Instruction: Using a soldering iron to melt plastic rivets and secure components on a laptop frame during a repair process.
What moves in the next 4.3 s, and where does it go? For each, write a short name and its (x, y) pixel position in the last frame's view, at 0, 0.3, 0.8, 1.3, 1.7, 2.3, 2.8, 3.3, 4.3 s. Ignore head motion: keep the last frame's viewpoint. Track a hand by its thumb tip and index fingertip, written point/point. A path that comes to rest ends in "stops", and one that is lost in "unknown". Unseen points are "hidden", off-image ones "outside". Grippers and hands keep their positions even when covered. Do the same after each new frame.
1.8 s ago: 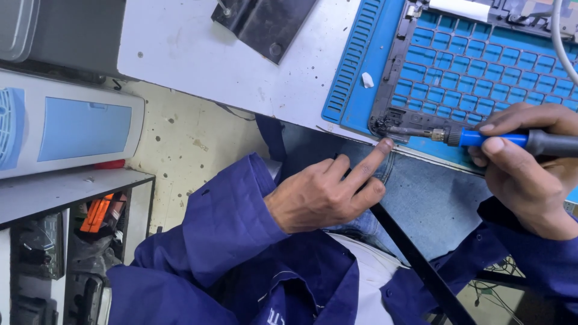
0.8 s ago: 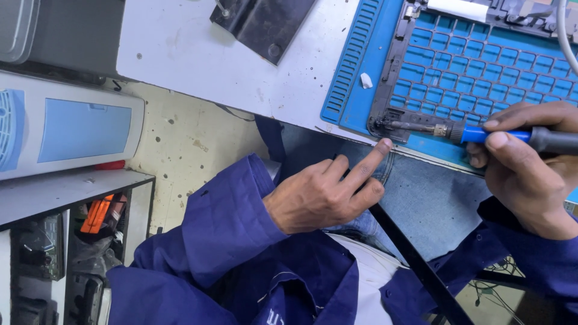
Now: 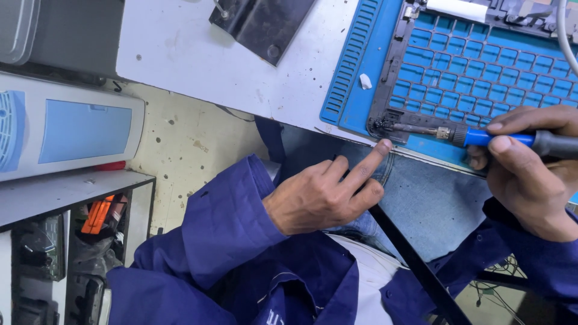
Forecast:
right hand: (496, 138)/(504, 134) (497, 136)/(500, 129) (495, 135)/(499, 130) (494, 138)/(498, 129) (493, 136)/(497, 129) (493, 138)/(497, 134) (488, 139)/(495, 131) (489, 137)/(493, 133) (512, 139)/(514, 125)

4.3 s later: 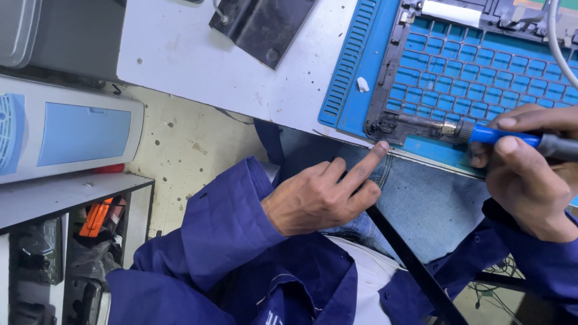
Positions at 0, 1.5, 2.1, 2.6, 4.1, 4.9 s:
blue soldering iron: (497, 136) (489, 150) stops
right hand: (507, 141)/(509, 127) (470, 149)/(470, 139) (479, 154)/(475, 141) (476, 152)/(477, 141) (473, 158)/(492, 149) (475, 156)/(493, 146)

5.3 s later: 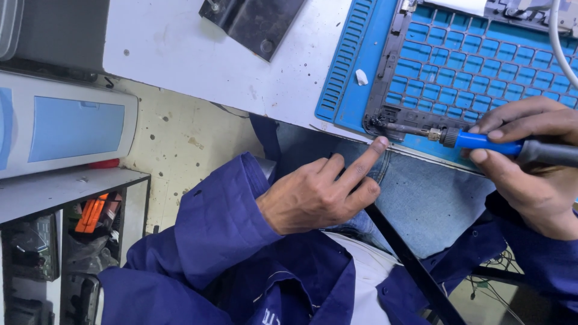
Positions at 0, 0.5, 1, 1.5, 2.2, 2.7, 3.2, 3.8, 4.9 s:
blue soldering iron: (488, 144) (489, 144) (497, 147) (543, 169) (540, 192) outside outside (499, 17) (496, 29)
long black plastic strip: (410, 262) (409, 262) (412, 267) (401, 271) (396, 266) (408, 272) (412, 278) (410, 271) (407, 265)
left hand: (372, 179)/(356, 189) (373, 180)/(355, 189) (375, 180)/(357, 190) (382, 193)/(368, 200) (378, 193)/(369, 202) (380, 194)/(369, 202) (379, 199)/(364, 205) (375, 193)/(361, 201) (378, 193)/(359, 199)
right hand: (471, 148)/(491, 140) (473, 147)/(492, 139) (481, 154)/(504, 144) (502, 174)/(531, 158) (498, 179)/(532, 179) outside (571, 77)/(559, 64) (473, 26)/(480, 16) (470, 38)/(478, 23)

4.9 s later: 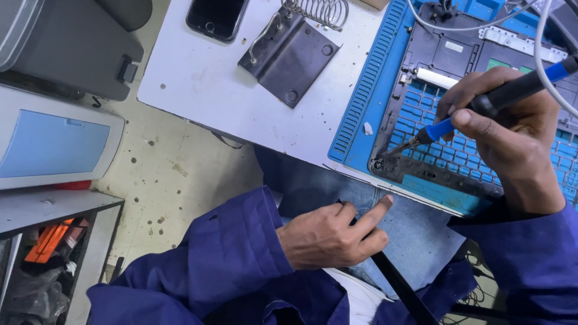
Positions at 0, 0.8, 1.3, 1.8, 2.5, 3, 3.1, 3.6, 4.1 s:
blue soldering iron: (471, 112) (468, 115) (502, 126) (505, 200) (477, 215) (471, 214) (471, 215) (476, 214) (469, 215)
left hand: (381, 230)/(364, 235) (380, 229)/(365, 235) (370, 220)/(359, 235) (378, 221)/(359, 233) (375, 219)/(357, 231) stops
right hand: (453, 115)/(458, 106) (449, 116)/(453, 108) (498, 117)/(510, 110) (487, 188)/(507, 193) (449, 218)/(460, 197) (444, 214)/(453, 199) (443, 216)/(451, 201) (448, 213)/(458, 200) (441, 212)/(451, 203)

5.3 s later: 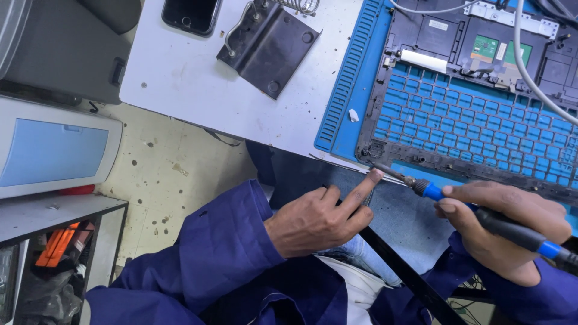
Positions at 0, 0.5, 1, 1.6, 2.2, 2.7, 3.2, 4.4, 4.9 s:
blue soldering iron: (470, 210) (476, 186) (495, 184) (476, 182) (477, 182) (481, 170) stops
right hand: (439, 197)/(449, 190) (447, 178)/(457, 174) (468, 174)/(476, 175) (448, 175)/(453, 172) (449, 174)/(456, 173) (450, 180)/(460, 161) (453, 155)/(459, 158) (457, 152)/(463, 156) (454, 173)/(463, 163)

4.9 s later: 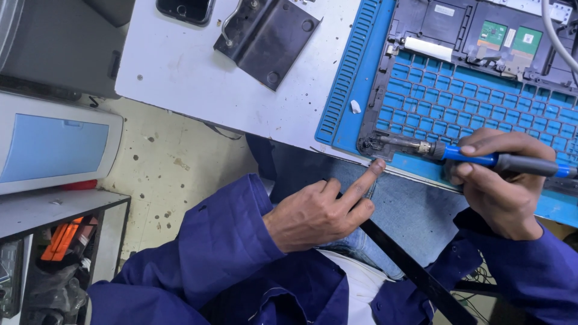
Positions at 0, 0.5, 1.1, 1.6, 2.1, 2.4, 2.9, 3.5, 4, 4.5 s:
right hand: (459, 165)/(467, 155) (456, 151)/(456, 151) (457, 149)/(458, 149) (464, 147)/(462, 144) (459, 146)/(458, 151) (465, 145)/(465, 144) (464, 147)/(465, 146) (458, 149)/(458, 147) stops

